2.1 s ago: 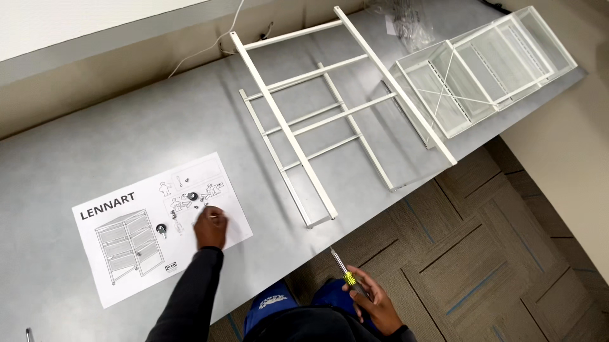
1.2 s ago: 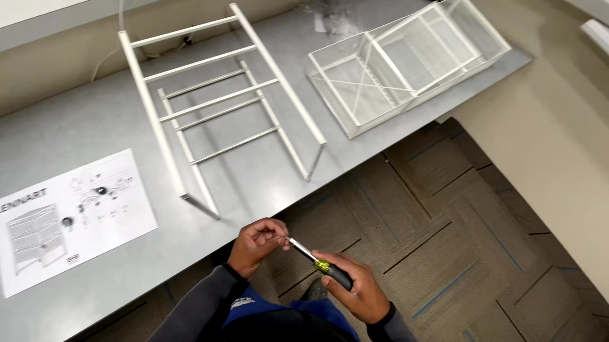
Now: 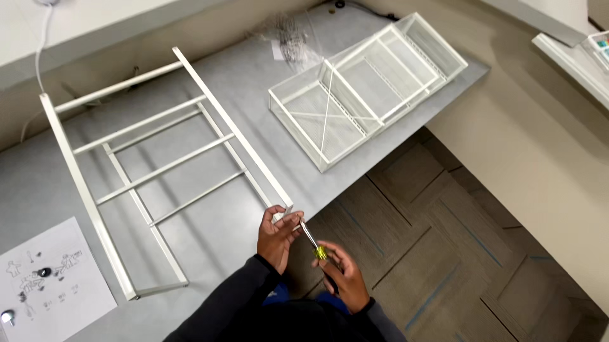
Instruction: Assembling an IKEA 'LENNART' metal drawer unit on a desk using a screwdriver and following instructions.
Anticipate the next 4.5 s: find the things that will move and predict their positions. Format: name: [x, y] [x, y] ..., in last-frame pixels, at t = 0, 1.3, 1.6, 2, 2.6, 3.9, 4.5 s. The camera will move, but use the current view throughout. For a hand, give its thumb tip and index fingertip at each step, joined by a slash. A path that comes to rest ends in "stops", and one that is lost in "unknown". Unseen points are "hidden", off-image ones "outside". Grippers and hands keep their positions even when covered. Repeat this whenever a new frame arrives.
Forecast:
yellow and black screwdriver: [321, 253] [315, 220] [315, 218] [318, 212] [319, 215] [318, 225] [320, 228]
white metal drawer unit frame: [167, 176] [161, 166] stops
left hand: [296, 221]/[284, 214] [286, 174]/[287, 185] [287, 171]/[283, 183] [291, 167]/[282, 162] [292, 169]/[284, 165] [293, 177]/[286, 173] [294, 179]/[288, 175]
right hand: [323, 261]/[317, 244] [321, 228]/[317, 228] [322, 227]/[322, 225] [325, 229]/[328, 224] [325, 229]/[330, 226] [326, 236]/[323, 233] [321, 237]/[326, 222]

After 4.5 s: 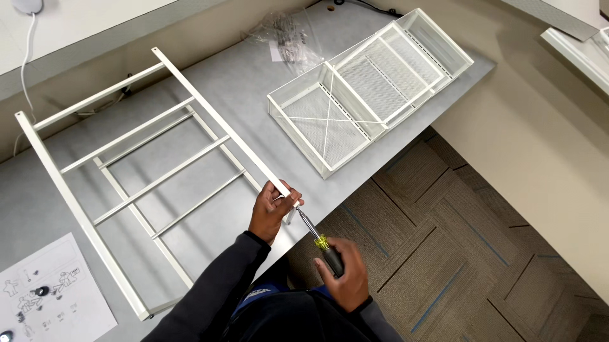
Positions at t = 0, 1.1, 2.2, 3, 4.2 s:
yellow and black screwdriver: [323, 244] [319, 244] [319, 240] [315, 241] [335, 264]
left hand: [295, 194]/[288, 190] [295, 195]/[287, 192] [296, 192]/[289, 190] [292, 192]/[285, 189] [272, 243]/[274, 237]
right hand: [323, 254]/[328, 238] [331, 244]/[307, 249] [320, 248]/[318, 229] [321, 231]/[312, 245] [326, 268]/[320, 271]

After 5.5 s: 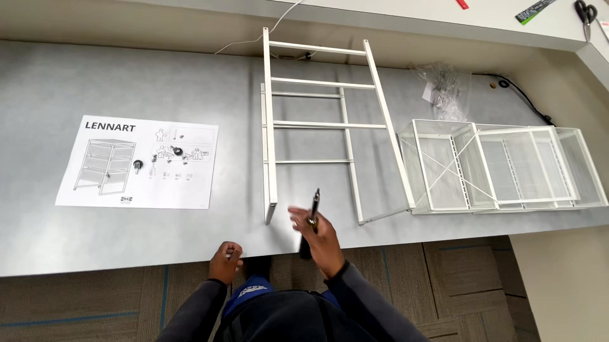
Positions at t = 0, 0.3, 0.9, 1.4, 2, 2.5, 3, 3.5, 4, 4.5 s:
yellow and black screwdriver: [311, 222] [288, 189] [341, 196] [424, 224] [451, 210] [230, 229] [228, 202] stops
white metal drawer unit frame: [325, 131] [323, 127] [331, 150] [332, 152] [343, 142] stops
left hand: [239, 247]/[241, 250] [246, 225]/[248, 227] [252, 195]/[256, 219] [264, 201]/[268, 220] [293, 195]/[289, 179] [241, 217]/[244, 214] [233, 208]/[228, 199] [237, 202]/[231, 199] stops
right hand: [298, 217]/[292, 218] [278, 183]/[278, 189] [326, 189]/[329, 175] [405, 208]/[405, 194] [438, 201]/[438, 201] [249, 242]/[247, 217] [264, 258]/[258, 245] [274, 250]/[271, 241] [293, 249]/[291, 239] [302, 253]/[301, 244]

